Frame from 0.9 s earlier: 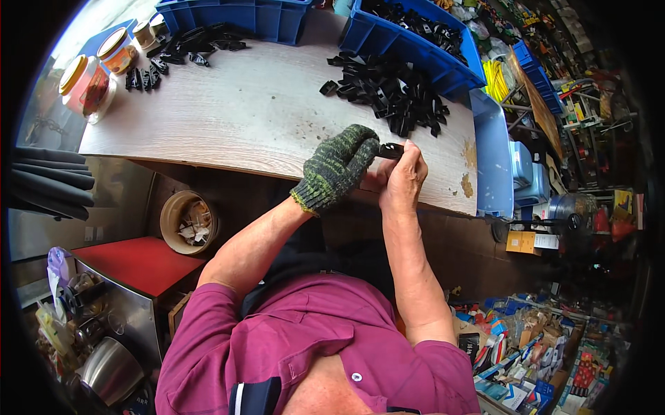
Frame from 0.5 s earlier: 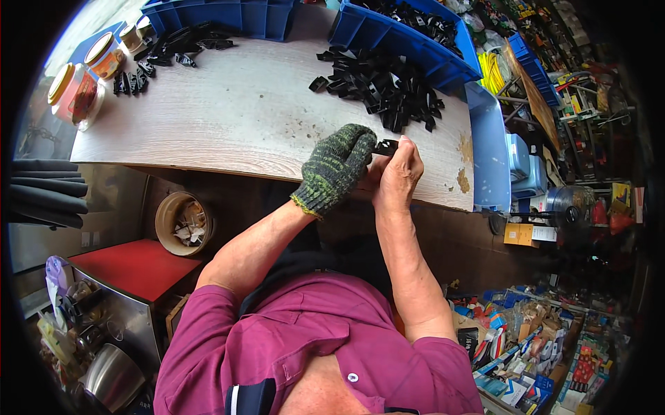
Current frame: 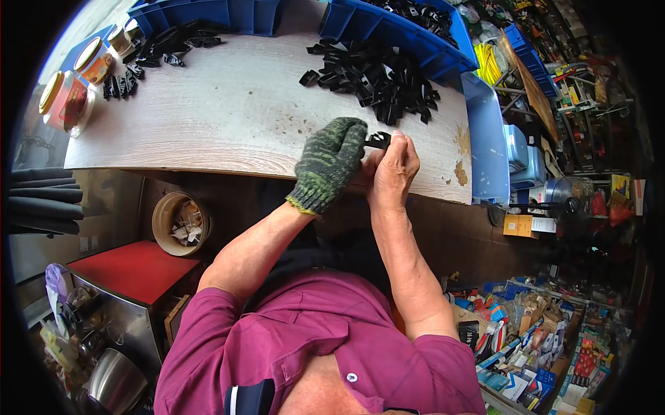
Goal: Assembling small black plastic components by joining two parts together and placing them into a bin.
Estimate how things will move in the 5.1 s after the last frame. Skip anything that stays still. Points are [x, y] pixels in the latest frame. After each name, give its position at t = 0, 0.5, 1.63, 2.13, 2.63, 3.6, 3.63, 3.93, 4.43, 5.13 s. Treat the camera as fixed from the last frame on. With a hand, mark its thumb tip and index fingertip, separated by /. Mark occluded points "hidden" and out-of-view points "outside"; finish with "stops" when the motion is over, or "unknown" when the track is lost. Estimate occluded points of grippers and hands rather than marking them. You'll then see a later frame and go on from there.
small black plastic clip: [379, 140] [382, 142] [370, 123] [378, 131] [373, 130] [370, 139] [369, 140] [371, 143] [371, 145] [439, 123]
left hand: [364, 135]/[364, 126] [334, 99]/[332, 87] [372, 134]/[366, 111] [212, 43]/[214, 27] [237, 71]/[240, 58] [354, 143]/[356, 128] [356, 143]/[358, 127] [355, 139]/[358, 127] [359, 134]/[360, 121] [370, 149]/[365, 129]
right hand: [398, 133]/[388, 147] [404, 134]/[394, 151] [376, 118]/[365, 121] [388, 120]/[377, 148] [382, 121]/[373, 139] [389, 128]/[372, 142] [389, 129]/[373, 144] [390, 131]/[378, 143] [390, 134]/[381, 151] [457, 123]/[445, 130]

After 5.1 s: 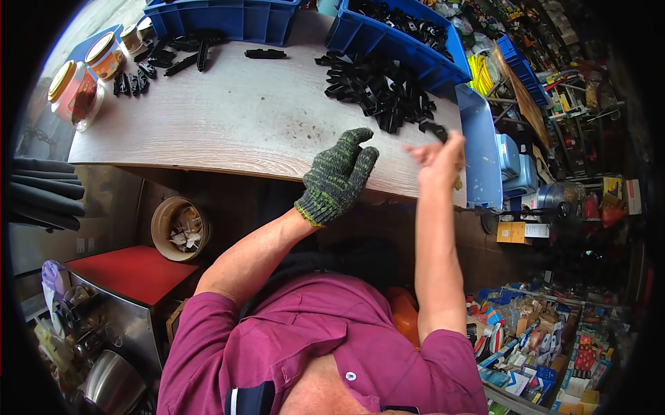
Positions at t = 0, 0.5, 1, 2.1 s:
small black plastic clip: hidden [412, 124] [403, 121] [386, 136]
left hand: [373, 154]/[368, 136] [379, 163]/[374, 144] [378, 165]/[377, 145] [387, 139]/[381, 126]
right hand: [452, 130]/[440, 137] [398, 121]/[405, 116] [389, 121]/[396, 115] [396, 126]/[397, 134]

